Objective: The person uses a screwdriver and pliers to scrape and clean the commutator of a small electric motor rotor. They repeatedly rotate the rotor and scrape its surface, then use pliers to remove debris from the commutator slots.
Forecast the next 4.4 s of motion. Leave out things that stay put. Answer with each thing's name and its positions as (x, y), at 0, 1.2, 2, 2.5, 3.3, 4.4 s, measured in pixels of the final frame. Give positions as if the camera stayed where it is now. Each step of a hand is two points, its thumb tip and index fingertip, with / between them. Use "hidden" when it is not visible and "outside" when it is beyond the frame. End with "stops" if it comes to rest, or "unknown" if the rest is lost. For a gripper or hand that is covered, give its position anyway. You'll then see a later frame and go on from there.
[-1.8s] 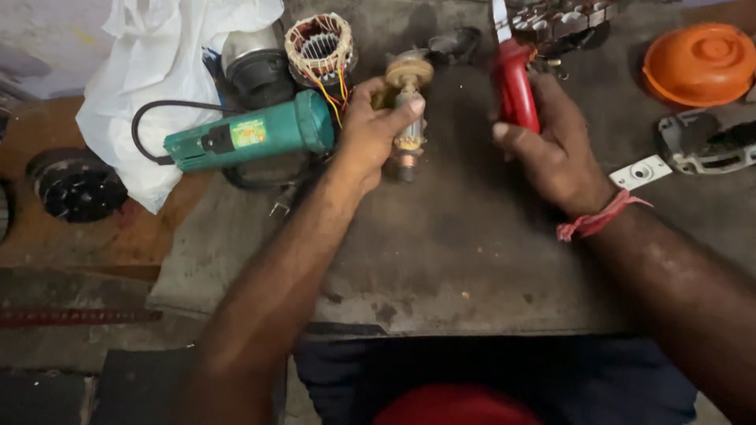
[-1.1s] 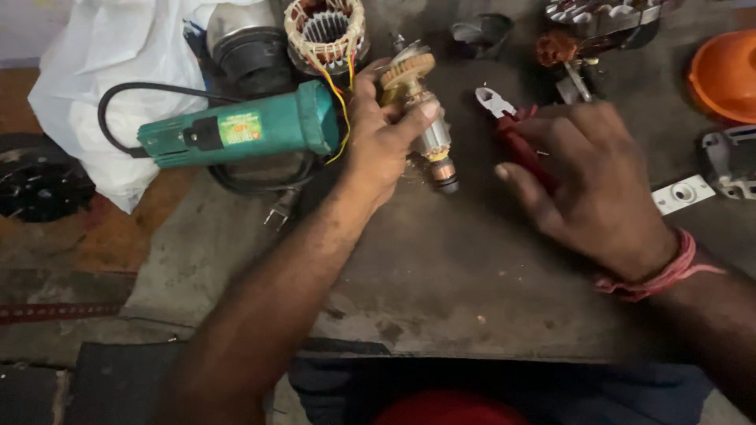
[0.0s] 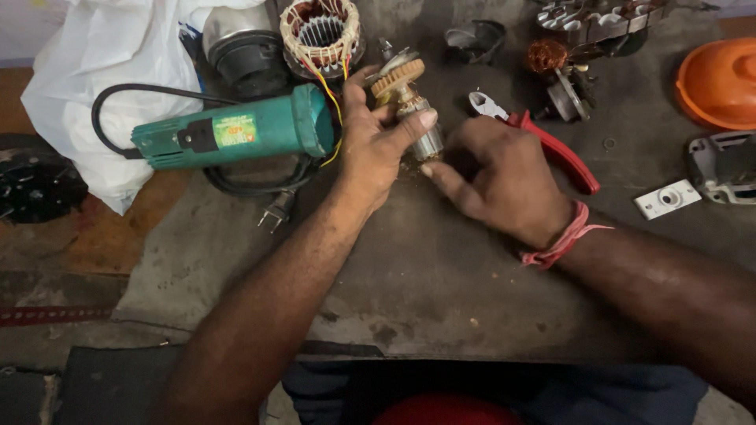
motor rotor with fan and copper commutator: (418, 122) (418, 124) (423, 128) (445, 118) (447, 128) (450, 137)
yellow-handled screwdriver: hidden hidden hidden hidden (391, 59) (574, 25)
left hand: (428, 118)/(385, 69) (431, 115)/(389, 66) (430, 116)/(393, 60) (426, 122)/(404, 60) (388, 113)/(367, 91) (477, 109)/(422, 76)
right hand: (433, 173)/(453, 155) (444, 162)/(456, 143) (440, 166)/(444, 125) (429, 156)/(461, 82) (441, 154)/(466, 103) (598, 26)/(598, 42)

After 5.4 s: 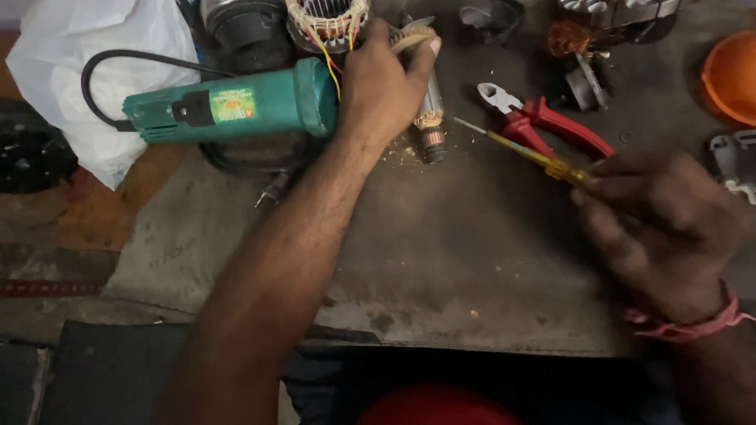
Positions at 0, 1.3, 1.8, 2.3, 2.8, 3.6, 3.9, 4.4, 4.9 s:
yellow-handled screwdriver: (560, 170) (548, 173) (548, 172) (542, 172) (532, 188) (518, 198) (512, 179) (522, 191) (521, 181)
right hand: (586, 190)/(598, 186) (572, 193)/(571, 182) (571, 189)/(571, 184) (575, 195)/(561, 176) (554, 215)/(548, 196) (530, 219)/(533, 182) (544, 223)/(522, 184) (539, 210)/(527, 181) (558, 228)/(525, 187)

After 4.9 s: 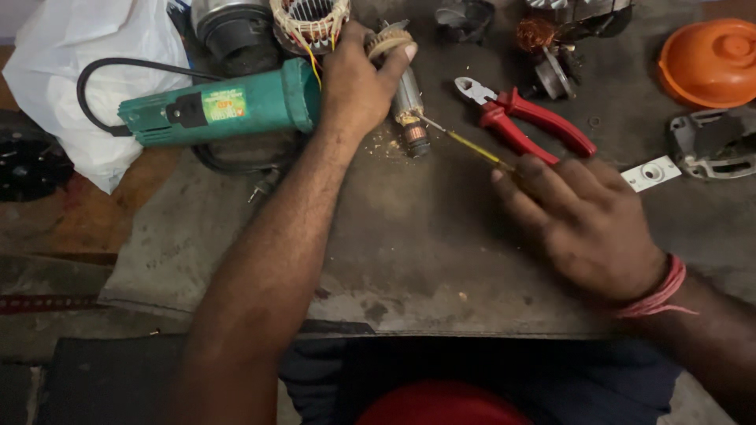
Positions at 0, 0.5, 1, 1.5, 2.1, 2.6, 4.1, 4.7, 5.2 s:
motor rotor with fan and copper commutator: (406, 90) (408, 93) (412, 93) (408, 88) (415, 97) (415, 97) (415, 97) (415, 97) (414, 110)
red-handled pliers: (512, 114) (512, 114) (510, 114) (509, 114) (506, 116) (507, 115) (508, 115) (481, 94) hidden
yellow-handled screwdriver: (501, 166) (536, 79) (426, 21) (365, 7) (393, 18) (407, 24) (350, 62) (363, 114) (354, 99)
left hand: (411, 50)/(378, 42) (381, 49)/(363, 28) (416, 51)/(403, 20) (390, 27)/(383, 20) (412, 46)/(405, 28) (425, 56)/(419, 39) (388, 34)/outside (405, 55)/(413, 42) (402, 45)/(395, 22)
right hand: (538, 209)/(505, 171) (569, 110)/(579, 86) (422, 58)/(433, 5) (510, 160)/(534, 122) (505, 152)/(526, 126) (510, 148)/(532, 132) (509, 148)/(530, 128) (457, 114)/(466, 47) (393, 51)/(395, 29)

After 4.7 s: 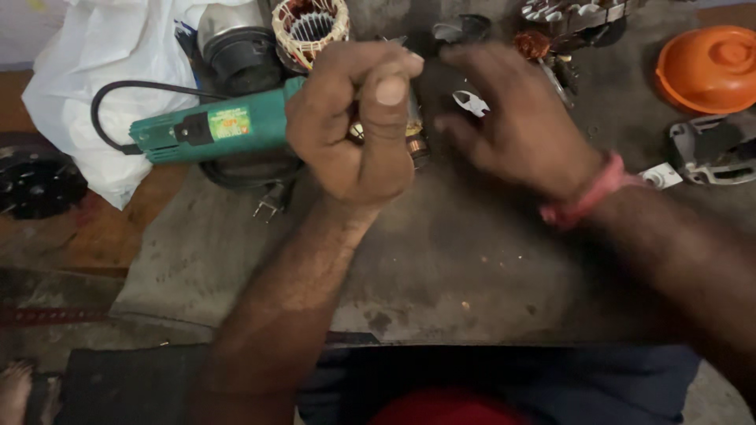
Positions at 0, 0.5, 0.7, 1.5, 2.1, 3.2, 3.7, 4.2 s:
motor rotor with fan and copper commutator: (415, 128) (411, 122) (408, 118) (392, 93) stops
red-handled pliers: (475, 106) hidden hidden hidden (513, 129) (448, 87) (455, 68) (462, 83)
yellow-handled screwdriver: (358, 131) (349, 117) (348, 90) (312, 88) (329, 111) (279, 87) (280, 83) (354, 141)
left hand: (394, 77)/(403, 64) (392, 67)/(385, 46) (399, 46)/(388, 14) (354, 50)/(387, 58) (385, 74)/(395, 49) (309, 39)/(329, 36) (303, 38)/(325, 41) (401, 84)/(407, 79)
right hand: (452, 126)/(459, 63) (391, 67)/(392, 46) (423, 64)/(432, 55) (468, 89)/(478, 57) (525, 175)/(546, 151) (470, 86)/(449, 110) (465, 81)/(453, 93) (474, 121)/(475, 60)

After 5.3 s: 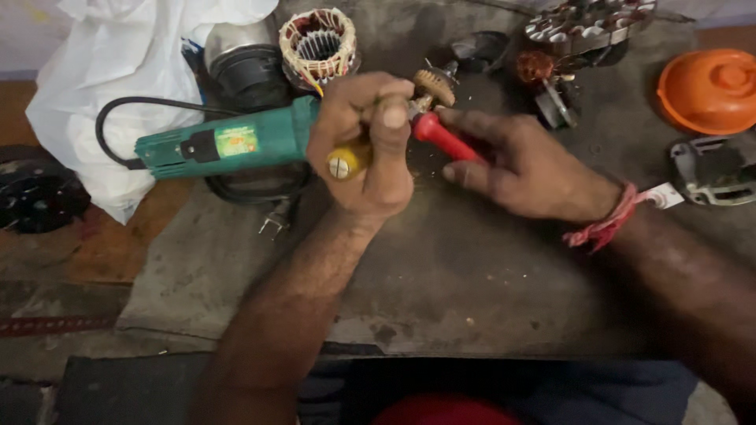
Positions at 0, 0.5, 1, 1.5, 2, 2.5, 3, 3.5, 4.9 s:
red-handled pliers: (442, 135) (447, 129) (457, 118) (534, 50) (526, 57) (515, 58) (525, 53) (511, 58) (521, 59)
yellow-handled screwdriver: (350, 159) (350, 145) (360, 105) (378, 18) (358, 26) (355, 27) (354, 29) (352, 36) (354, 39)
left hand: (397, 107)/(402, 91) (398, 89)/(398, 79) (407, 59)/(413, 57) outside/(422, 2) (392, 34)/(424, 38) (391, 40)/(418, 36) (390, 37)/(412, 36) (386, 44)/(413, 48) (398, 34)/(411, 48)
right hand: (452, 177)/(443, 112) (457, 168)/(446, 108) (458, 165)/(449, 95) (524, 73)/(532, 10) (513, 82)/(518, 30) (503, 89)/(521, 19) (512, 78)/(516, 31) (500, 87)/(516, 21) (501, 83)/(517, 13)

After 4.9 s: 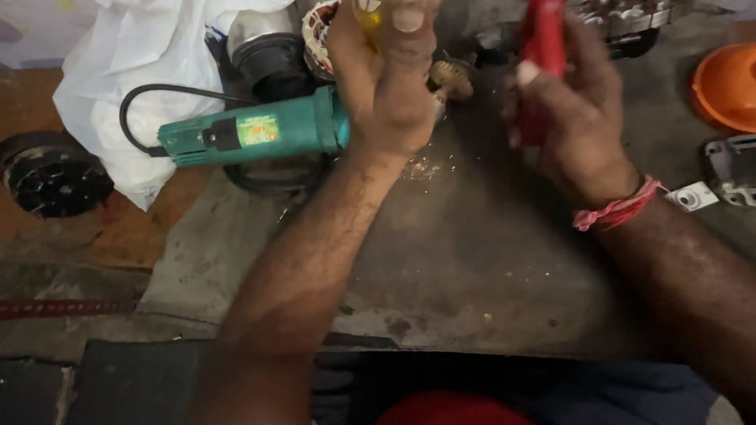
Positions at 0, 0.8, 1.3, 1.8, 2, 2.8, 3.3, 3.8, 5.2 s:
red-handled pliers: (542, 47) (461, 114) (458, 114) (452, 118) (538, 48) (444, 141) (466, 88) (505, 159) (513, 161)
yellow-handled screwdriver: (371, 21) (369, 22) (345, 19) (344, 20) (352, 23) (335, 24) (379, 30) (392, 116) (624, 101)
left hand: (418, 15)/(429, 33) (408, 33)/(419, 27) (389, 9)/(404, 48) (389, 7)/(395, 27) (397, 10)/(409, 45) (376, 6)/(398, 22) (414, 31)/(431, 47) (426, 139)/(443, 55) (446, 54)/(403, 26)
right hand: (521, 71)/outside (467, 156)/(443, 102) (465, 158)/(446, 104) (465, 164)/(443, 109) (514, 75)/(527, 12) (456, 191)/(428, 117) (468, 148)/(458, 75) (540, 198)/(514, 134) (551, 108)/(538, 105)

